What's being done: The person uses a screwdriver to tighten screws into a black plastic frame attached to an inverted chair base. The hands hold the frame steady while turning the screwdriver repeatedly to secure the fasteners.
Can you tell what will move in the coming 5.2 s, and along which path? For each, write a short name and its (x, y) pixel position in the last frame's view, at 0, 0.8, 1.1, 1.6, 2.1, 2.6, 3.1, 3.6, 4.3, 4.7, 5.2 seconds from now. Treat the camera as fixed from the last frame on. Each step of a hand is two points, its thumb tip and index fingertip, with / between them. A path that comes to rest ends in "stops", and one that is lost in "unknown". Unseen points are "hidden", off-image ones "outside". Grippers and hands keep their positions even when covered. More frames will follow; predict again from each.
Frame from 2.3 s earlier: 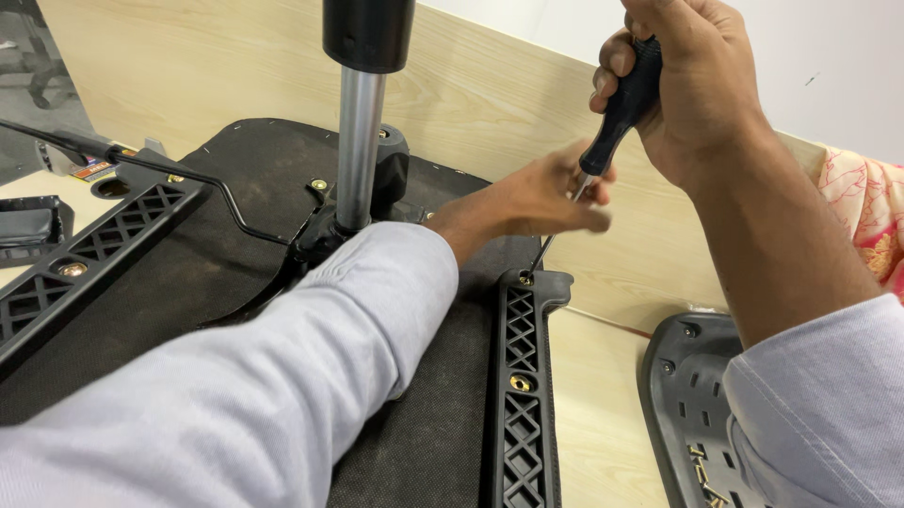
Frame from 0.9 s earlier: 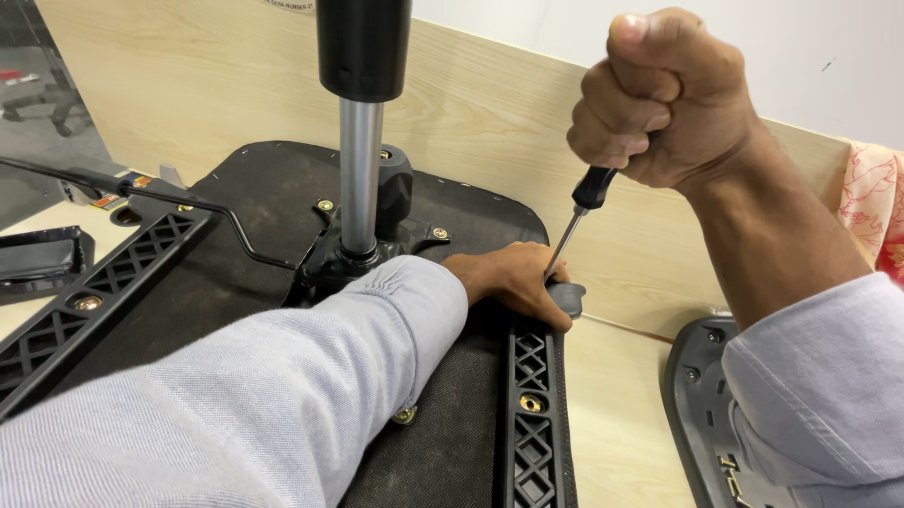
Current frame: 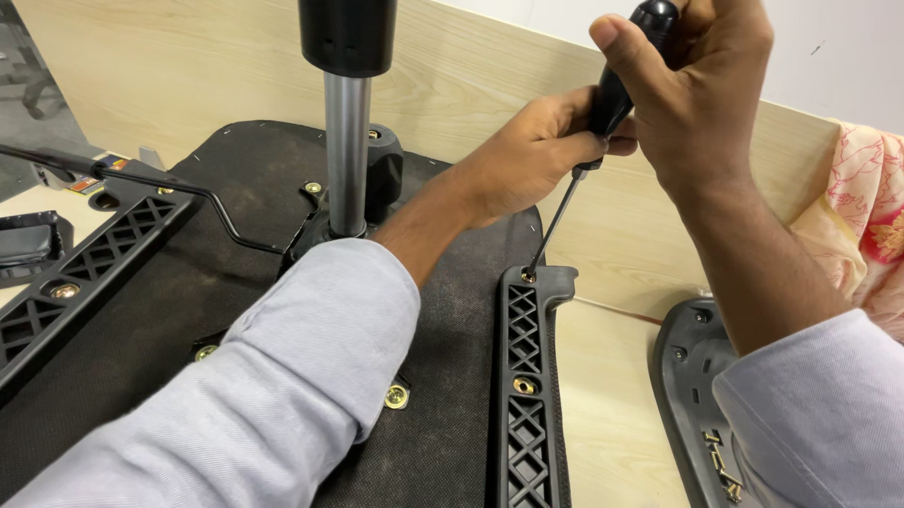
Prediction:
left hand: (605, 141)/(635, 123) (601, 146)/(609, 134) (597, 139)/(603, 123) (602, 144)/(593, 128) (618, 147)/(587, 121) (605, 143)/(626, 127) (612, 152)/(614, 128) (600, 154)/(615, 149) (596, 155)/(620, 128) (604, 154)/(616, 114) (611, 146)/(613, 119)
right hand: (605, 22)/(639, 22) (610, 32)/(621, 19) (591, 57)/(622, 69) (591, 54)/(620, 26) (608, 53)/(628, 3) (602, 64)/outside (615, 89)/(644, 8) (597, 75)/(640, 16) (613, 87)/(655, 40) (613, 84)/(656, 23) (606, 55)/(644, 64)

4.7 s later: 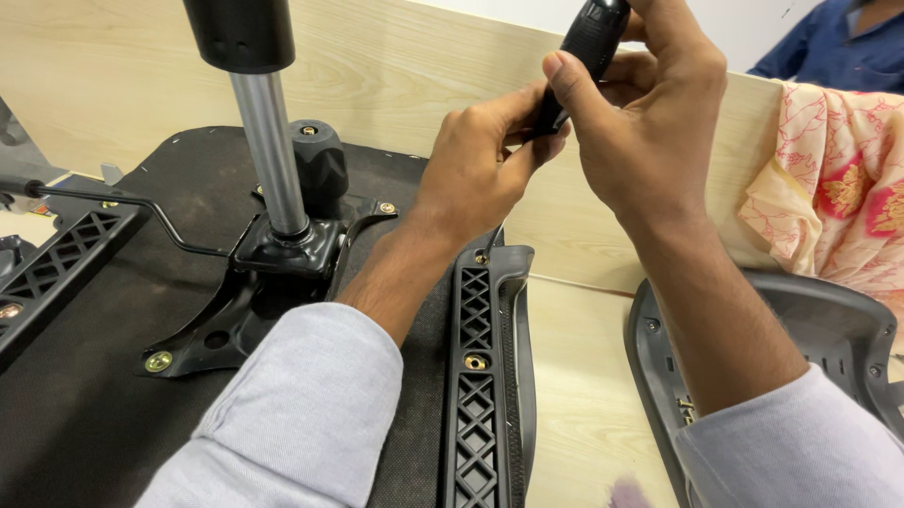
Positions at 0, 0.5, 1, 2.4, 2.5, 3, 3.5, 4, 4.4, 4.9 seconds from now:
black-handled screwdriver: (551, 113) (555, 109) (563, 105) (561, 125) (562, 129) (562, 126) (581, 123) (565, 130) (578, 133) (578, 137)
left hand: (559, 133)/(569, 90) (569, 124)/(569, 96) (561, 115)/(571, 108) (561, 156)/(563, 135) (566, 157)/(568, 136) (581, 149)/(578, 134) (572, 157)/(568, 149) (586, 140)/(577, 132) (574, 148)/(565, 137) (581, 167)/(572, 154)
right hand: (557, 59)/outside (549, 28)/(589, 35) (578, 45)/(591, 41) (556, 66)/(587, 59) (563, 64)/(596, 57) (573, 68)/(601, 74) (591, 54)/(609, 69) (588, 63)/(610, 55) (593, 63)/(624, 71) (596, 71)/(613, 94)

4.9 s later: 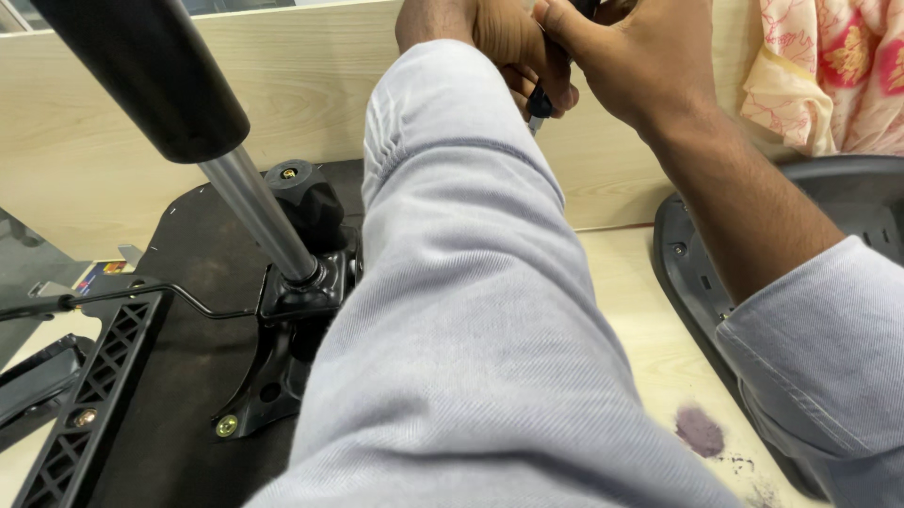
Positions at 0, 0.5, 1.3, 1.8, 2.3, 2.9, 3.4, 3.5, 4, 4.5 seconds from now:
black-handled screwdriver: (547, 85) (528, 73) (523, 84) (524, 84) (543, 93) (559, 93) (557, 94) (555, 95) (548, 98) (544, 98)
left hand: (558, 115)/(546, 103) (541, 82)/(544, 68) (534, 86)/(549, 79) (545, 94)/(537, 67) (545, 250)/(537, 216) (570, 237)/(524, 236) (549, 236)/(513, 246) (545, 238)/(513, 244) (549, 238)/(507, 245) (553, 238)/(513, 249)
right hand: (546, 10)/(571, 29) (535, 0)/outside (517, 11)/outside (522, 13)/outside (529, 65)/outside (549, 53)/outside (539, 50)/outside (539, 51)/outside (534, 56)/outside (526, 58)/outside

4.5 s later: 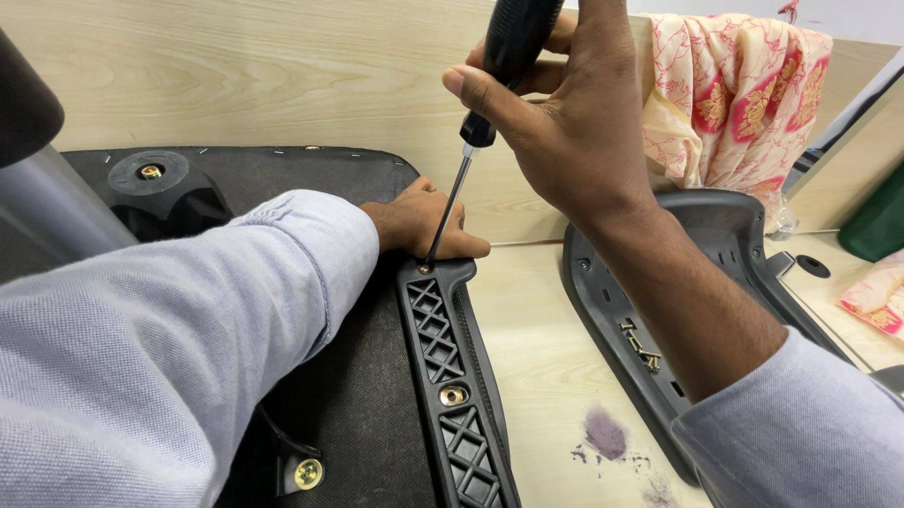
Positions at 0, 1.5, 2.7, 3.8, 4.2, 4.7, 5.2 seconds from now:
black-handled screwdriver: (483, 117) (466, 116) (451, 102) (440, 93) (422, 95) (421, 110) (439, 112)
right hand: (464, 69)/outside (440, 37)/outside (408, 20)/outside (422, 36)/outside (412, 41)/outside (380, 63)/outside (440, 41)/outside

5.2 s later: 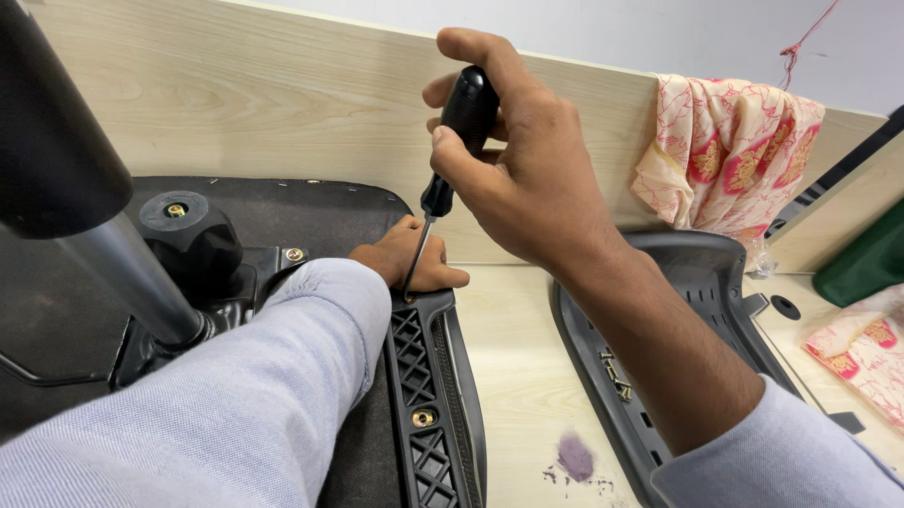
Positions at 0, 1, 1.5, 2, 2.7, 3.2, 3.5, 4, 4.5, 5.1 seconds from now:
black-handled screwdriver: (441, 186) (441, 196) (455, 209) (480, 233) (483, 227) (473, 211) (478, 213) (476, 216) (473, 209) (416, 195)
left hand: (457, 281)/(425, 285) (457, 280)/(427, 282) (457, 310)/(425, 260) (417, 320)/(413, 286) (428, 309)/(401, 287) (450, 302)/(418, 284) (452, 302)/(414, 287) (453, 296)/(411, 286) (455, 294)/(413, 283) (448, 296)/(411, 277)
right hand: (446, 129)/(444, 35) (421, 162)/(438, 74) (442, 156)/(471, 94) (497, 187)/(534, 146) (503, 172)/(545, 146) (466, 148)/(522, 97) (480, 153)/(518, 102) (468, 155)/(519, 108) (464, 147)/(514, 113) (361, 119)/(425, 93)

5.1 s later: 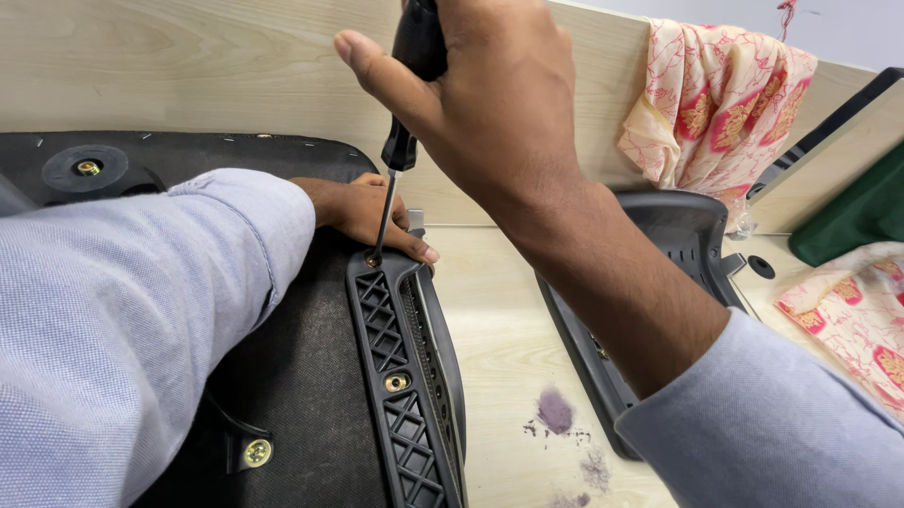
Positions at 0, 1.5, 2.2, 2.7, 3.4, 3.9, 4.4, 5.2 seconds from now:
black-handled screwdriver: (403, 134) (385, 89) (377, 107) (398, 125) (388, 112) (412, 139) (378, 112) (404, 122)
left hand: (434, 260)/(394, 243) (440, 44)/(441, 2) outside (435, 14)/outside (451, 19)/outside (474, 74)/(427, 17) outside outside/(478, 46)
right hand: (343, 43)/(412, 17) (462, 143)/(480, 168) (364, 289)/(375, 299) (360, 288)/(374, 302) (359, 289)/(367, 305) (361, 290)/(370, 307) (363, 290)/(373, 302) (416, 223)/(372, 272)

